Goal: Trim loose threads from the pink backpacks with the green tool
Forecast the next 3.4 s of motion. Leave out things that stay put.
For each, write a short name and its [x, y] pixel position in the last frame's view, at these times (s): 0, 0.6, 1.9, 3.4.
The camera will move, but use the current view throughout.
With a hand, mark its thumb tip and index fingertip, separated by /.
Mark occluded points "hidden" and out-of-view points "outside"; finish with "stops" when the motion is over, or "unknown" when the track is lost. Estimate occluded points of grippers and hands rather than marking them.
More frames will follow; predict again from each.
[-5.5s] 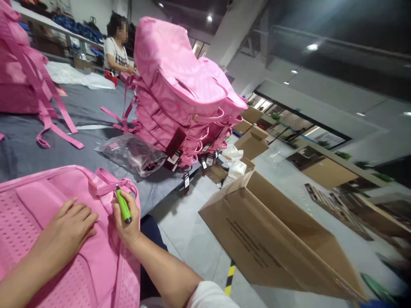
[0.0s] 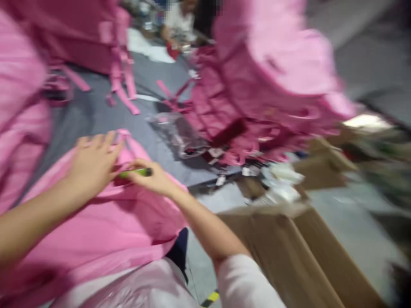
green thread trimming tool: [136, 173] [134, 183] [130, 182] [129, 192]
pink backpack: [100, 222] [108, 212] [115, 205] hidden
left hand: [120, 167]/[123, 142] [110, 163]/[118, 142] [109, 162]/[119, 143] unknown
right hand: [125, 178]/[120, 178] [128, 186]/[119, 182] [123, 182]/[118, 180] [120, 191]/[124, 195]

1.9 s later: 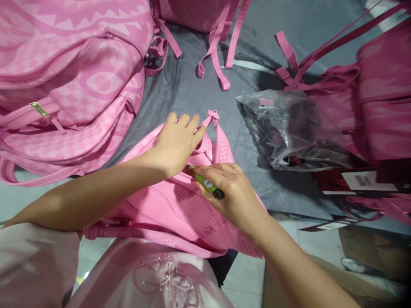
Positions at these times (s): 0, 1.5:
green thread trimming tool: [206, 184] [201, 194]
right hand: [198, 180]/[192, 174] [191, 187]/[195, 195]

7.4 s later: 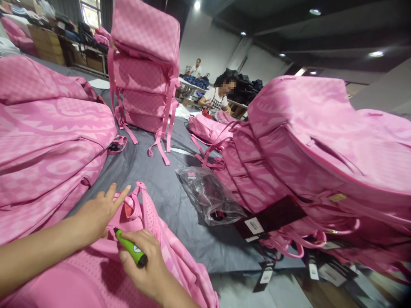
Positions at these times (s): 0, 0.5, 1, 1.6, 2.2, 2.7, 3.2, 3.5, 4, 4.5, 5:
green thread trimming tool: [130, 247] [135, 236] [133, 239] [129, 243] [130, 242] [130, 241] [127, 241] [130, 238] [131, 238] [123, 235] [121, 237]
pink backpack: [116, 267] [114, 277] [116, 284] [114, 264] [116, 265] [105, 282] [104, 281] [116, 280] [119, 280] [117, 279] [115, 275]
left hand: [100, 228]/[128, 188] [106, 216]/[129, 189] [103, 220]/[128, 189] [98, 216]/[127, 191] [98, 217]/[129, 190] [101, 216]/[124, 189] [105, 217]/[125, 187] [102, 216]/[123, 188] [100, 214]/[123, 188] [99, 216]/[124, 189] [97, 213]/[123, 189]
right hand: [123, 254]/[120, 236] [127, 243]/[119, 236] [122, 242]/[116, 234] [123, 246]/[119, 234] [124, 244]/[120, 232] [124, 240]/[119, 230] [124, 239]/[119, 231] [123, 237]/[120, 229] [124, 238]/[120, 229] [113, 233]/[110, 225] [112, 235]/[109, 225]

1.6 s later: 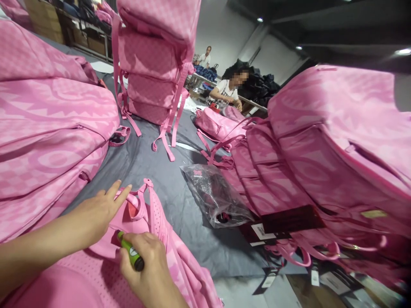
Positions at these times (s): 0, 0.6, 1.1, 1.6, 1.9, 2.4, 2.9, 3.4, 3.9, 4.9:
green thread trimming tool: [130, 251] [131, 250] [132, 250] [129, 250] [132, 246] [132, 246] [124, 243] [121, 245] [118, 245] [226, 227]
pink backpack: [112, 269] [115, 271] [103, 294] [101, 293] [115, 291] [118, 293] [116, 290] [114, 286] [115, 288] hidden
right hand: [123, 254]/[119, 240] [125, 252]/[120, 239] [125, 248]/[119, 236] [125, 248]/[119, 237] [124, 244]/[120, 234] [124, 246]/[121, 234] [113, 241]/[108, 230] [111, 243]/[108, 229] [109, 244]/[104, 229] [223, 221]/[223, 220]

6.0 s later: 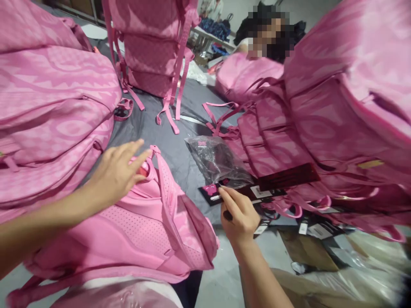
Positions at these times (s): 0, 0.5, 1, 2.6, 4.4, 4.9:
green thread trimming tool: [227, 214] [177, 225] hidden hidden [195, 211] [211, 258]
pink backpack: [125, 231] [124, 236] [128, 231] hidden [172, 112] [172, 112]
small black and pink card: [213, 192] [153, 209] [134, 195] hidden hidden hidden
left hand: [139, 175]/[146, 155] [145, 209]/[142, 206] [102, 197]/[98, 176] unknown
right hand: [226, 200]/[216, 190] [162, 209]/[161, 217] [135, 196]/[131, 199] unknown

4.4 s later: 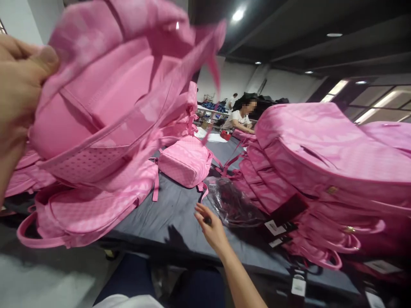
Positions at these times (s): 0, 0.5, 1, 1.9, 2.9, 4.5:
green thread trimming tool: [207, 220] [228, 279] [223, 275] hidden [226, 237] [218, 227]
pink backpack: hidden [179, 245] [175, 237] [182, 221] [172, 219] [171, 221]
right hand: [196, 212]/[195, 204] [215, 267]/[215, 264] [216, 278]/[214, 278] unknown

